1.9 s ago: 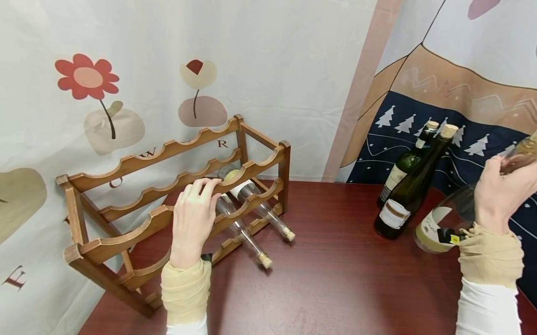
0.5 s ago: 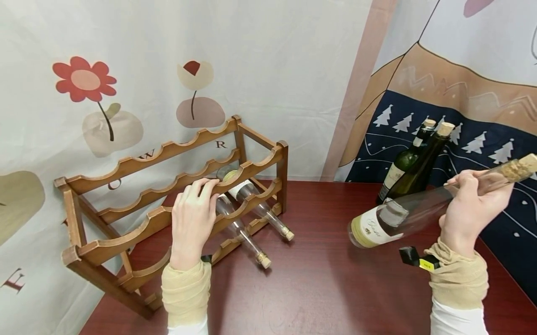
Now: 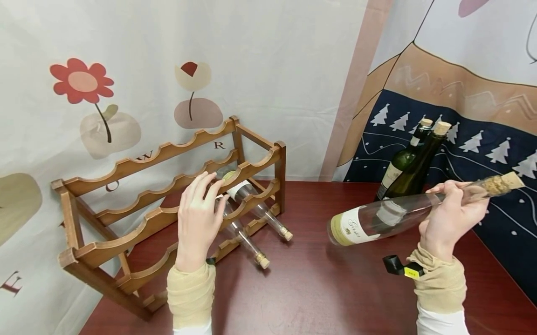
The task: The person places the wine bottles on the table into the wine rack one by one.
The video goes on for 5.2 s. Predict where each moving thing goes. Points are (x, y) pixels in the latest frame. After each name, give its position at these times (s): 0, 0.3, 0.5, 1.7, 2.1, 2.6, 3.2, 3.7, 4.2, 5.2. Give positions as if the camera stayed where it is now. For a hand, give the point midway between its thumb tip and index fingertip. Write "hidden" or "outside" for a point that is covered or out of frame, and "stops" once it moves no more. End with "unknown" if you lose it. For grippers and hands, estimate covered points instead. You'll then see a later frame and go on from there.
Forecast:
clear wine bottle with white and yellow-green label: (407, 212) (397, 216) (392, 216) (361, 219) (352, 220) (349, 221) (346, 222) (342, 221) (336, 217) (318, 211)
left hand: (217, 189) (236, 191) (245, 196) (298, 221) (309, 229) (314, 232) (311, 230) (309, 230) (303, 228) (282, 220)
right hand: (451, 182) (442, 188) (436, 188) (404, 197) (395, 198) (391, 198) (389, 198) (383, 196) (373, 189) (353, 204)

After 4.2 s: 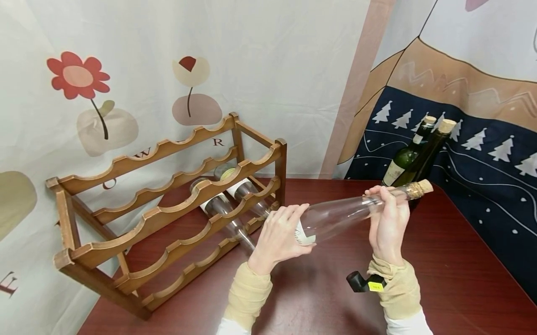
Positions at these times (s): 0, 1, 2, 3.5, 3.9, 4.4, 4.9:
clear wine bottle with white and yellow-green label: (337, 217) (319, 210) (315, 220) (314, 224) (308, 229) (297, 237) (287, 245)
left hand: (304, 227) (283, 219) (286, 222) (287, 226) (267, 214) (220, 201) (182, 201)
right hand: (376, 188) (355, 203) (340, 215) (343, 230) (338, 233) (328, 239) (321, 244)

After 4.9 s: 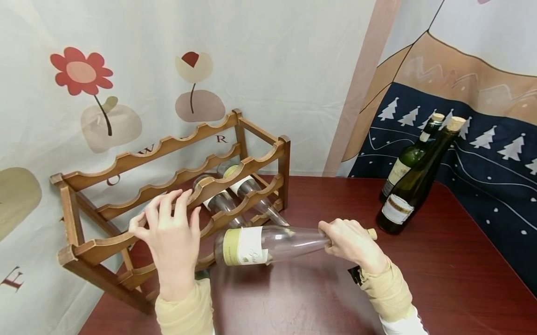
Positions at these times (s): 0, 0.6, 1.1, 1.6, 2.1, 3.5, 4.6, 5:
clear wine bottle with white and yellow-green label: (290, 243) (280, 250) (273, 249) (261, 256) (246, 256) (216, 242) (201, 228) (201, 228)
left hand: (185, 199) (172, 206) stops
right hand: (324, 242) (312, 250) (305, 254) (290, 264) (277, 270) (235, 266) (214, 254) (213, 251)

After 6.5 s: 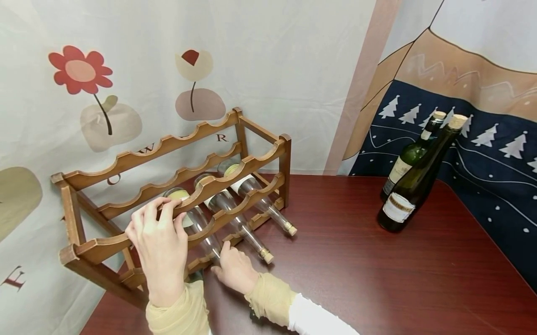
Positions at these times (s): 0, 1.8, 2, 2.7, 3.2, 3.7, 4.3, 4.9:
right hand: (210, 262) (211, 263) (211, 264) (211, 268) (211, 267) (219, 257) (276, 211) (379, 175)

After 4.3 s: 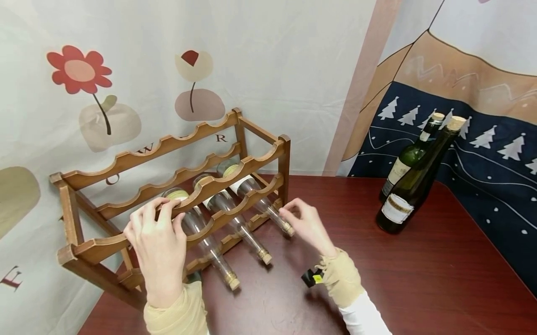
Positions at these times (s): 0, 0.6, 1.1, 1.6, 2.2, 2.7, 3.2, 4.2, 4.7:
tall dark green wine bottle with white and gold label: (420, 177) (420, 177) (420, 177) (420, 177) (418, 179) (419, 179) (420, 182) (409, 189) (403, 195)
left hand: (171, 208) (171, 207) (171, 208) (171, 208) (171, 208) (171, 208) (171, 208) (181, 193) (220, 187)
right hand: (275, 212) (378, 176) (429, 164) (432, 147) (420, 144) (423, 145) (426, 149) (421, 155) (419, 161)

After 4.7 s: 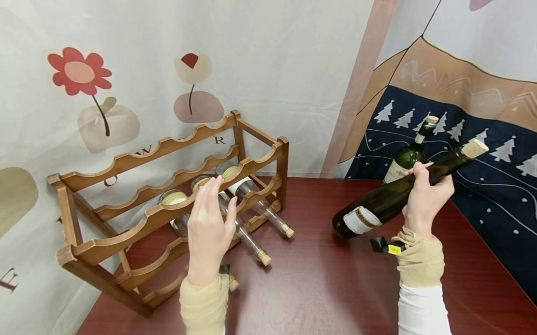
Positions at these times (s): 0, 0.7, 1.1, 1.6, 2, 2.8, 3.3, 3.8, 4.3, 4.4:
tall dark green wine bottle with white and gold label: (399, 195) (394, 204) (388, 210) (377, 212) (365, 213) (352, 214) (345, 213) (334, 209) (324, 205) (323, 204)
left hand: (220, 187) (271, 199) (294, 210) (313, 224) (319, 226) (312, 222) (305, 224) (298, 222) (288, 219) (287, 219)
right hand: (415, 163) (420, 175) (420, 185) (414, 190) (403, 191) (387, 193) (379, 189) (364, 183) (359, 206) (363, 203)

